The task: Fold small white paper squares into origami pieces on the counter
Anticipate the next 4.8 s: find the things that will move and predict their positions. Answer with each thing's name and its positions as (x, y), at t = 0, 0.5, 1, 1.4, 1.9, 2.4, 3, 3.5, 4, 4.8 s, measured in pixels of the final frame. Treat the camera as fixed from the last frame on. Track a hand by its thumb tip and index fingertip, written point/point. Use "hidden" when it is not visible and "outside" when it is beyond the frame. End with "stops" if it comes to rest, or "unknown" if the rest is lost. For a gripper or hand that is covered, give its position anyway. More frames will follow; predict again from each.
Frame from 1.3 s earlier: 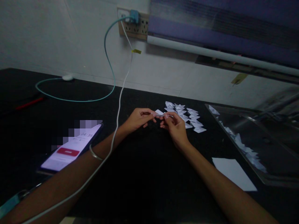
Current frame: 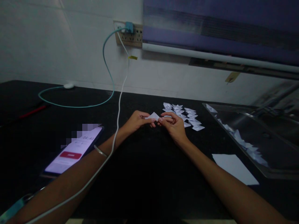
small white folded origami paper: (154, 117) (154, 117) (152, 123) (152, 121) (153, 119) (153, 118) (153, 120) stops
left hand: (156, 120)/(155, 124) (155, 119)/(155, 118) (149, 122)/(155, 120) (152, 122)/(154, 121) (156, 121)/(155, 122) (156, 120)/(156, 119) (156, 123)/(154, 121) (156, 123)/(155, 123) (157, 124)/(155, 123) (157, 123)/(156, 127)
right hand: (159, 119)/(161, 116) (159, 120)/(160, 118) (154, 126)/(154, 124) (156, 126)/(153, 121) (158, 124)/(158, 123) (157, 123)/(157, 121) (157, 124)/(156, 125) (156, 127)/(153, 127) (156, 128)/(154, 128) (158, 127)/(156, 129)

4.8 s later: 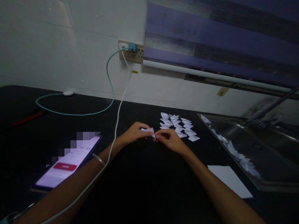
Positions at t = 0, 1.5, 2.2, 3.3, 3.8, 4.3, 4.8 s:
small white folded origami paper: (149, 131) (150, 126) (151, 127) (153, 125) (155, 132) (154, 133) (154, 136)
left hand: (154, 133)/(153, 137) (153, 130)/(151, 134) (154, 131)/(150, 136) (154, 122)/(153, 129) (157, 128)/(155, 135) (157, 129)/(153, 136) (157, 131)/(153, 137)
right hand: (155, 137)/(153, 139) (163, 126)/(160, 128) (155, 131)/(155, 132) (153, 137)/(151, 136) (157, 130)/(156, 132) (157, 130)/(157, 133) (157, 133)/(157, 133)

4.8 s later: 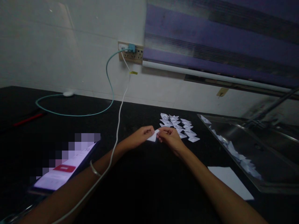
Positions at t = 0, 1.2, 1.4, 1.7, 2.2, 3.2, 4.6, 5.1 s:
small white folded origami paper: (153, 136) (155, 136) (155, 138) (156, 138) (155, 139) (158, 133) (156, 132) (154, 134)
left hand: (156, 131)/(153, 138) (156, 132)/(153, 137) (157, 132)/(154, 139) (157, 134)/(155, 139) (154, 140)/(156, 139) (156, 134)/(148, 127) (157, 124)/(159, 143) (158, 129)/(158, 138)

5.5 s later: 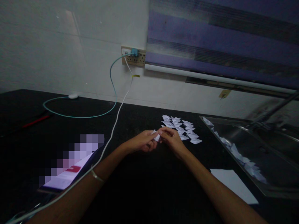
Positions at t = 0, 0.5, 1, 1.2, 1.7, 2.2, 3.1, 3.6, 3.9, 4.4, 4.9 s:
small white folded origami paper: (156, 136) (156, 138) (155, 136) (157, 138) (157, 143) (158, 134) (158, 136) (156, 135) (155, 135) (155, 138) (156, 135)
left hand: (160, 132)/(159, 141) (158, 132)/(155, 144) (155, 129)/(157, 140) (157, 130)/(158, 141) (160, 136)/(156, 147) (157, 130)/(155, 138) (156, 130)/(153, 140) (157, 131)/(155, 141) (158, 133)/(155, 142) (155, 131)/(152, 140) (156, 133)/(152, 144)
right hand: (158, 132)/(158, 133) (157, 134)/(157, 134) (156, 142)/(155, 131) (156, 138)/(156, 132) (155, 143)/(156, 137) (160, 132)/(160, 133) (161, 131)/(159, 137) (157, 133)/(157, 137) (154, 138)/(156, 138) (153, 139)/(159, 142) (156, 133)/(157, 137)

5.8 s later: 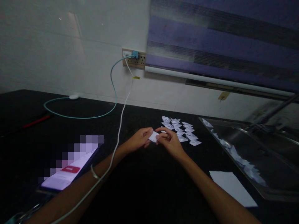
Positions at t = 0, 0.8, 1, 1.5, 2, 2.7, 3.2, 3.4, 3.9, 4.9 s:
small white folded origami paper: (154, 137) (157, 130) (156, 130) (157, 132) (156, 133) (157, 134) stops
left hand: (156, 129)/(153, 139) (156, 134)/(154, 130) (155, 133)/(153, 131) (157, 135)/(154, 131) (154, 131)/(153, 132) (157, 135)/(158, 134) (157, 134)/(155, 136) (157, 133)/(155, 132) (156, 132)/(152, 140) (155, 133)/(152, 142)

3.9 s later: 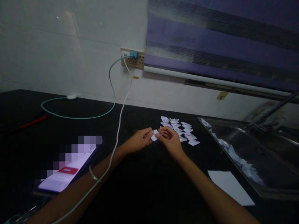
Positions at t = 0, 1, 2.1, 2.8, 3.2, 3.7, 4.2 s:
left hand: (155, 132)/(151, 140) (154, 133)/(151, 142) (154, 129)/(151, 134) (155, 131)/(154, 129) (154, 131)/(154, 129) (153, 131)/(153, 129) (154, 133)/(154, 131)

